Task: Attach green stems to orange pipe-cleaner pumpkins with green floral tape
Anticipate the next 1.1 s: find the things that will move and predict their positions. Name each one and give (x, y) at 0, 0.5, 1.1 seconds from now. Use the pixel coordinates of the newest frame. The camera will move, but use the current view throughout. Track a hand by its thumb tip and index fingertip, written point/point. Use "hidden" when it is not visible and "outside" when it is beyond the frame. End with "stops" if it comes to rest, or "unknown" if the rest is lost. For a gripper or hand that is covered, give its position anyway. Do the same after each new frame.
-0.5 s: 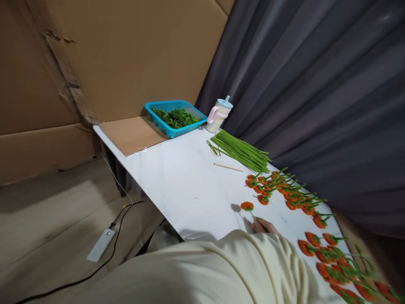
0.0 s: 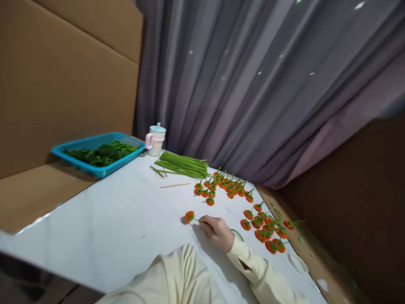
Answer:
orange pipe-cleaner pumpkin: (189, 217) (193, 209) (195, 222)
right hand: (203, 222)/(198, 226) (201, 218)/(204, 220) (205, 225)/(202, 228)

